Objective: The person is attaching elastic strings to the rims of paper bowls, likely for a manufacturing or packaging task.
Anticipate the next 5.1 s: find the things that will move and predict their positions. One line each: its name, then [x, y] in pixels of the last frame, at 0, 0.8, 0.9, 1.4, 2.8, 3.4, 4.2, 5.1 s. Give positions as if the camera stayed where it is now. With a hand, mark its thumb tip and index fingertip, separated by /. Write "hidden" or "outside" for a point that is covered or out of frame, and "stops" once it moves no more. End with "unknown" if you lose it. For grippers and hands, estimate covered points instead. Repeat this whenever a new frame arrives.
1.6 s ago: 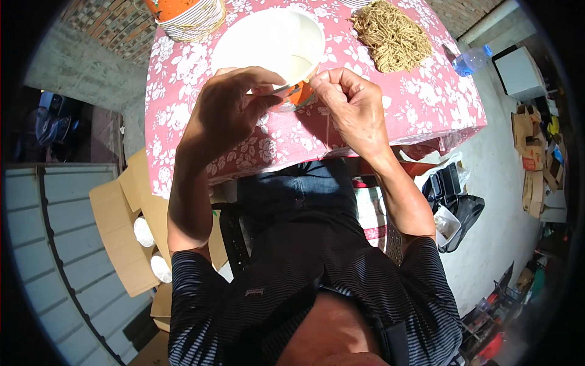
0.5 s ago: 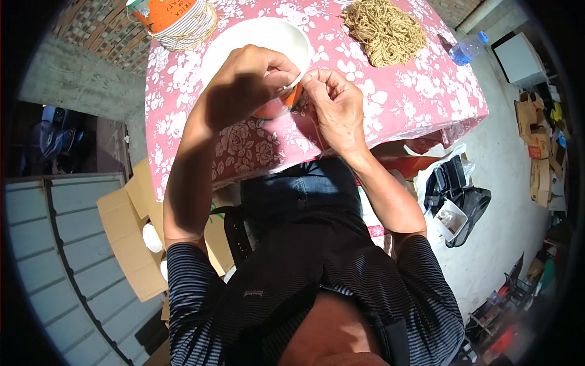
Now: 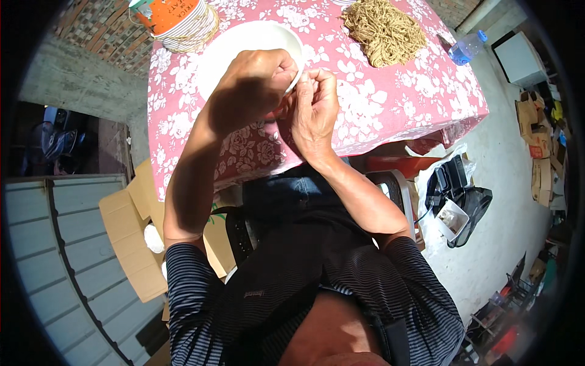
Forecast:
orange paper bucket with white interior: [251, 66] [236, 84] [235, 84] [247, 77] [234, 75] [230, 80] [232, 78] [246, 74]
piece of tan twine: [304, 97] [302, 118] [301, 118] [300, 120] [323, 73] [320, 72] [321, 76] [324, 95]
left hand: [291, 72]/[287, 79] [262, 64]/[266, 67] [264, 65]/[268, 67] [292, 78]/[293, 60] [309, 72]/[303, 77] [307, 81]/[297, 88] [306, 79]/[299, 85] [314, 89]/[317, 77]
right hand: [301, 77]/[300, 79] [278, 77]/[278, 67] [278, 75]/[277, 70] [295, 66]/[289, 63] [329, 78]/[327, 73] [323, 87]/[324, 67] [326, 83]/[326, 76] [327, 85]/[321, 90]

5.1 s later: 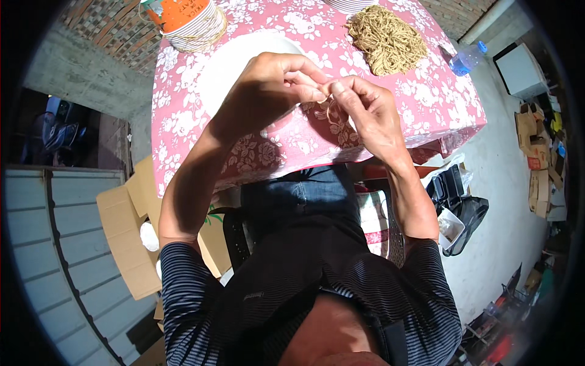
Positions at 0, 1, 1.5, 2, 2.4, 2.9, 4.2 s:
orange paper bucket with white interior: [253, 75] [246, 78] [245, 84] [257, 84] [256, 80] [256, 83] [257, 86]
piece of tan twine: [327, 99] [317, 93] [321, 95] [316, 96] [328, 96] [328, 105] [320, 110]
left hand: [318, 93]/[321, 82] [311, 87]/[310, 88] [315, 83]/[310, 87] [303, 80]/[308, 72] [316, 102]/[313, 92] [303, 110]/[308, 102] [337, 75]/[333, 68]
right hand: [331, 90]/[325, 94] [325, 95]/[325, 96] [325, 105]/[325, 98] [324, 103]/[328, 112] [343, 93]/[337, 100] [367, 98]/[360, 110] [340, 117]/[342, 106]

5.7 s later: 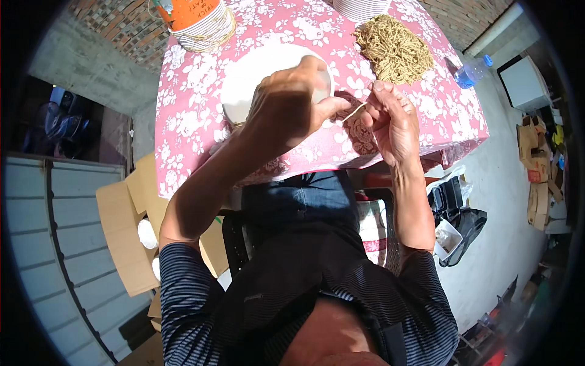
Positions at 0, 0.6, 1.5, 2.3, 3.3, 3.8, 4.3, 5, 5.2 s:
orange paper bucket with white interior: [277, 89] [295, 66] [281, 83] [270, 85] [264, 72] stops
piece of tan twine: [355, 112] [327, 113] [307, 61] [270, 88] [290, 84] [291, 85] [291, 87] [295, 89] [296, 90]
left hand: [332, 95]/[318, 65] [321, 99]/[320, 82] [274, 55]/[275, 47] [248, 63]/[250, 61] [278, 91]/[264, 89] [283, 95]/[267, 91] [281, 98]/[265, 92] [281, 96]/[270, 94] [287, 97]/[272, 94]
right hand: [378, 86]/[368, 89] [350, 100]/[346, 101] [309, 69]/[314, 69] [286, 93]/[285, 91] [297, 84]/[303, 85] [298, 86]/[304, 88] [299, 89]/[304, 92] stops

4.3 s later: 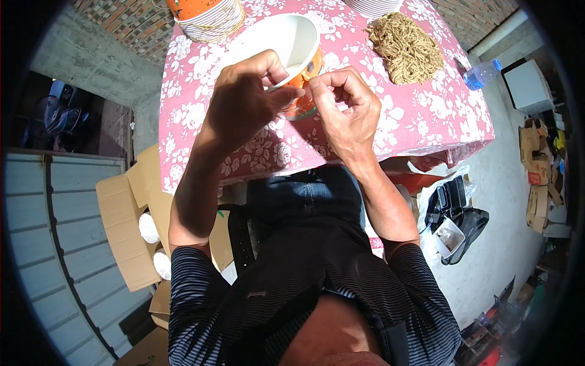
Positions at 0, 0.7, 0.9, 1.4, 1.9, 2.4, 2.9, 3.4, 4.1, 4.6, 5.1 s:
orange paper bucket with white interior: [276, 66] [278, 65] [280, 66] [277, 67] [278, 67] [283, 70] [289, 86] [327, 154] [297, 255] [303, 277] [305, 270]
piece of tan twine: [306, 82] [310, 84] [311, 86] [316, 80] [324, 83] [329, 90] [322, 103] [353, 138] [321, 254] [329, 278] [333, 268]
left hand: [295, 93]/[279, 86] [296, 91]/[284, 88] [302, 92]/[286, 89] [305, 83]/[315, 77] [299, 64]/[304, 69] [340, 54]/[339, 65] [345, 64]/[336, 65] [338, 53]/[331, 50] [306, 209]/[304, 211] [304, 256]/[305, 252] [317, 251]/[317, 245]
right hand: [315, 84]/[320, 87] [318, 84]/[320, 87] [318, 85]/[321, 87] [328, 88]/[331, 87] [327, 101]/[321, 106] [349, 97]/[337, 101] [349, 98]/[335, 112] [357, 78]/[352, 90] [315, 208]/[311, 212] [322, 261]/[320, 252] [318, 247]/[317, 230]

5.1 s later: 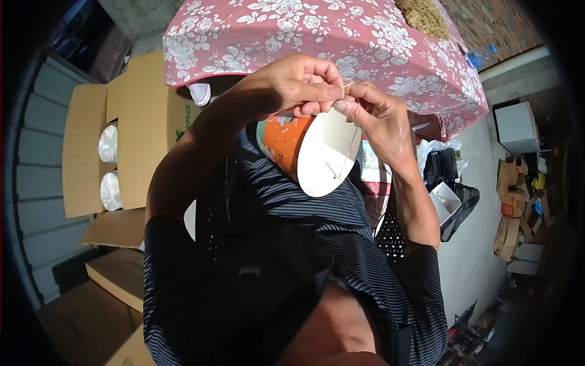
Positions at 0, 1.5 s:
piece of tan twine: [351, 145] [358, 130]
left hand: [342, 94]/[339, 97] [347, 108]/[348, 97]
right hand: [336, 108]/[336, 92] [358, 103]/[354, 107]

